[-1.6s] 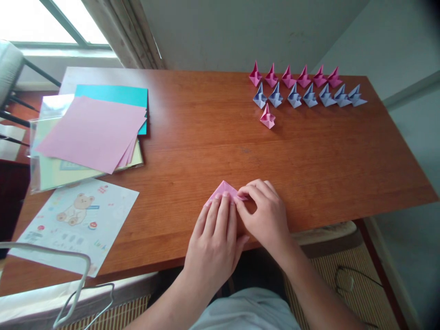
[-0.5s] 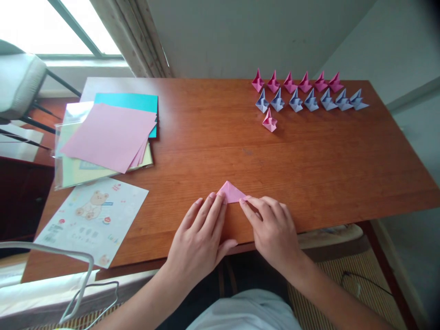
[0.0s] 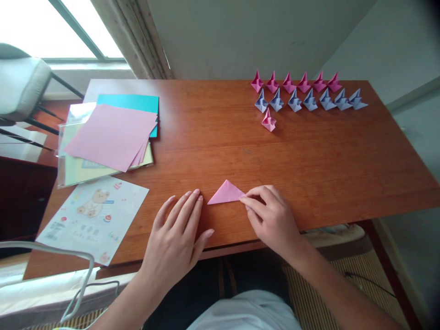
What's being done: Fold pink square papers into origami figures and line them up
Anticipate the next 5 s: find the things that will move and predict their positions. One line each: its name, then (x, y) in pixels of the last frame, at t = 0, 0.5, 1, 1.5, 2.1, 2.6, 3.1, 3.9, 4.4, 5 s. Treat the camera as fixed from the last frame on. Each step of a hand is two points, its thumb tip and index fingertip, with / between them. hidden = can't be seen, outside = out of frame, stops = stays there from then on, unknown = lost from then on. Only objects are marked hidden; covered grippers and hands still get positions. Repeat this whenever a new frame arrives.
folded pink origami paper: (227, 193) (227, 192) (228, 189) (240, 184) (239, 190) (232, 190) (231, 185) (233, 187) (233, 187) (224, 192)
left hand: (210, 229)/(206, 198) (210, 219)/(218, 205) (220, 202)/(226, 192) (219, 198)/(228, 193) (237, 195)/(234, 200) (231, 191)/(233, 197) (226, 190)/(235, 180) (229, 191)/(238, 183) (230, 191)/(241, 186) (229, 194)/(236, 185)
right hand: (250, 205)/(239, 202) (239, 201)/(236, 195) (241, 196)/(236, 196) (244, 191)/(241, 179) (246, 183)/(244, 183) (238, 185)/(238, 189) (240, 179)/(239, 181) (241, 177)/(239, 180) (241, 177)/(238, 180) (235, 185)/(231, 178)

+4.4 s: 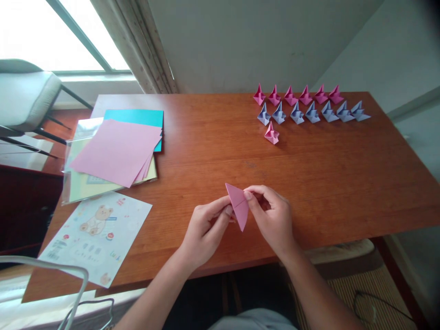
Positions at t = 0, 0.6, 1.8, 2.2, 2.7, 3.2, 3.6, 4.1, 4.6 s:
folded pink origami paper: (238, 204) (230, 210) (236, 206) (238, 203) (235, 203) (237, 202) (238, 207) (236, 200) (235, 200)
left hand: (236, 209)/(247, 203) (234, 212)/(242, 202) (233, 210)/(235, 188) (231, 210)/(236, 194) (231, 208)/(236, 196) (243, 215)/(236, 209) (242, 215)/(237, 217) (241, 209)/(237, 210) (240, 208)/(238, 208)
right hand: (246, 194)/(243, 196) (240, 203)/(236, 195) (245, 205)/(236, 197) (246, 204)/(239, 195) (249, 211)/(237, 195) (245, 209)/(247, 193) (243, 199)/(241, 205) (246, 190)/(238, 196) (243, 192)/(240, 200)

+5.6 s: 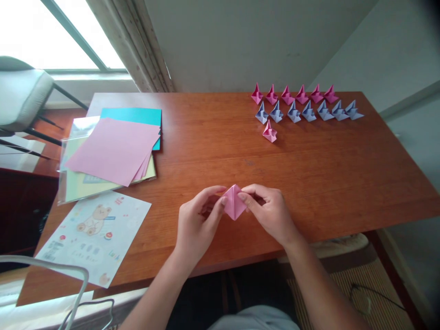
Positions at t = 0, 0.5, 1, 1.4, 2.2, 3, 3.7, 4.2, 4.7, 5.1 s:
folded pink origami paper: (234, 202) (229, 204) (230, 204) (231, 203) (231, 206) (230, 206) (230, 206) stops
left hand: (227, 199)/(227, 192) (219, 220)/(226, 212) (224, 219)/(228, 213) (221, 222)/(229, 214) (225, 219)/(229, 210) (222, 217)/(228, 212) (224, 217)/(229, 214) (223, 207)/(227, 202) (224, 203)/(227, 197) (223, 204)/(229, 197)
right hand: (237, 195)/(236, 201) (235, 200)/(233, 201) (236, 216)/(235, 217) (238, 228)/(229, 222) (244, 217)/(234, 211) (241, 215)/(231, 210) (240, 215)/(232, 212) (235, 203)/(234, 205) (234, 199)/(233, 203) (234, 197)/(231, 199)

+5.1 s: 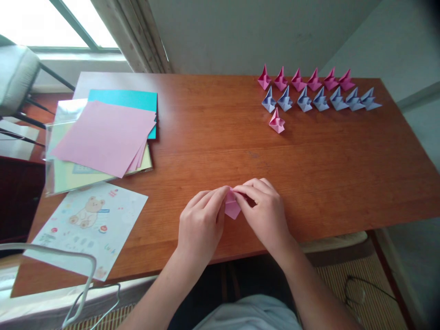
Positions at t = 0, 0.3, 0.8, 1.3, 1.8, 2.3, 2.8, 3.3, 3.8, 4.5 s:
left hand: (224, 199)/(231, 192) (224, 197)/(229, 189) (223, 197)/(231, 189) (223, 196)/(226, 188) (222, 194)/(223, 196) (221, 194)/(223, 196) (222, 194)/(223, 196) (212, 205)/(216, 205) (214, 198)/(211, 205) (250, 230)/(237, 202)

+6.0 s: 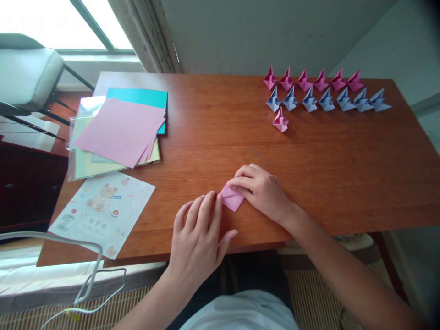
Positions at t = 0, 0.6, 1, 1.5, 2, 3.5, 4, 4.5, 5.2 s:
left hand: (231, 229)/(221, 198) (235, 227)/(226, 197) (250, 234)/(242, 203) (256, 241)/(241, 202) (257, 243)/(243, 201) (236, 237)/(230, 202) (228, 228)/(227, 198) (223, 201)/(225, 192) (230, 190)/(232, 182)
right hand: (233, 185)/(230, 191) (232, 186)/(230, 191) (234, 185)/(230, 190) (234, 183)/(230, 185) (235, 183)/(233, 183) (234, 184)/(238, 186) (238, 190)/(246, 196) (232, 215)/(225, 212) (251, 206)/(239, 201)

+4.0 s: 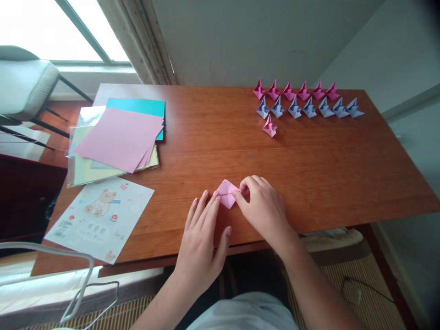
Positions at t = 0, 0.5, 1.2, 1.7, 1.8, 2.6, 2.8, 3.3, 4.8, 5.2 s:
left hand: (225, 227)/(224, 198) (220, 199)/(222, 192) (226, 190)/(228, 184) (221, 211)/(228, 204) (222, 210)/(228, 205) (222, 194)/(225, 194) (221, 193)/(226, 190) (220, 192)/(225, 190) (234, 216)/(237, 195) (248, 223)/(237, 195)
right hand: (234, 191)/(241, 197) (229, 214)/(222, 210) (246, 205)/(234, 200) (243, 203)/(235, 199) (243, 203)/(235, 200) (235, 191)/(234, 195) (234, 190)/(234, 194) (231, 188)/(234, 194) (228, 186)/(234, 187) (229, 185)/(235, 187)

